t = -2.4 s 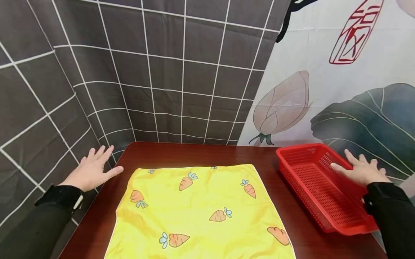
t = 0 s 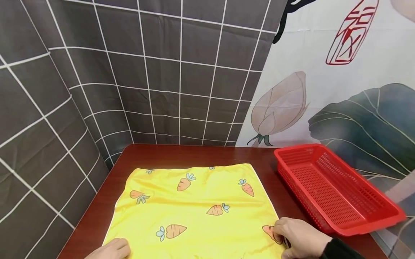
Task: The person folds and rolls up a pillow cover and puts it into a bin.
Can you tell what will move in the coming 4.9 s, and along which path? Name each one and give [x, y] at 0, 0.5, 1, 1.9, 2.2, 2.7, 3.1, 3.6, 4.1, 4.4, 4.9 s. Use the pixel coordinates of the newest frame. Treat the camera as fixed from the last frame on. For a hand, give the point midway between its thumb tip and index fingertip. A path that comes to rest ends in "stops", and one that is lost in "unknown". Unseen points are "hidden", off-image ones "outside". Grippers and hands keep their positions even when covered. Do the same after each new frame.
yellow carrot-print pillow cover: [195, 209] [203, 204] [204, 200] [204, 201] [202, 194] [202, 188] stops
right hand: [284, 253] [285, 240] [292, 241] [305, 214] [288, 184] [273, 165] [269, 166] [264, 169] [261, 189] [262, 202] [265, 201]

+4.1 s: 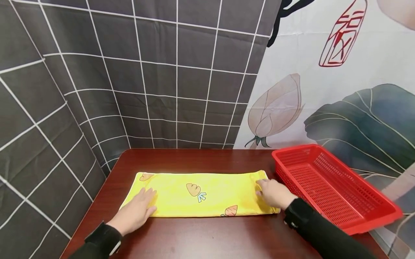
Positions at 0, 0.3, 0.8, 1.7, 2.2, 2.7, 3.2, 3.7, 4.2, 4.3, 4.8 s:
yellow carrot-print pillow cover: [201, 194] [201, 194] [201, 194] [201, 194] [201, 193] [198, 193] [194, 194] [190, 195] [189, 195] [189, 195] [184, 194]
left hand: [157, 202] [150, 213] [137, 214] [149, 210] [151, 210] [145, 198] [141, 190] [145, 188] [164, 194] [163, 193] [158, 186]
right hand: [260, 191] [262, 204] [265, 203] [269, 203] [268, 204] [263, 214] [255, 223] [252, 226] [251, 221] [250, 221] [238, 230]

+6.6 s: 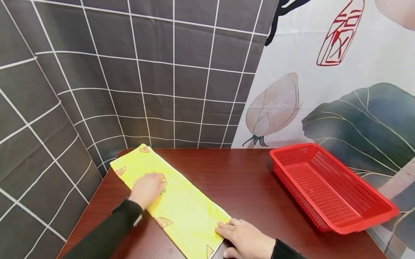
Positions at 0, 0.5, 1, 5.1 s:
right hand: [221, 244] [227, 239] [225, 238] [227, 226]

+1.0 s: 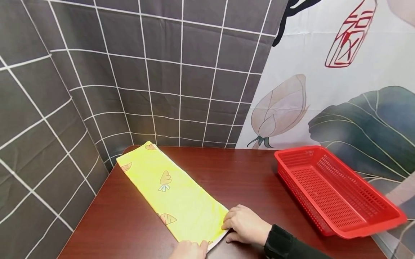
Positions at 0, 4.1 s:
right hand: [227, 237] [229, 226]

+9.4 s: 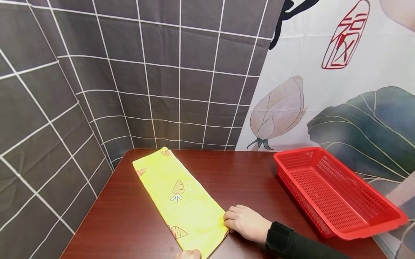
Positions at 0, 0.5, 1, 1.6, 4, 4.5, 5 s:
right hand: [230, 229] [228, 226] [229, 227] [229, 226] [223, 223] [222, 222] [223, 218]

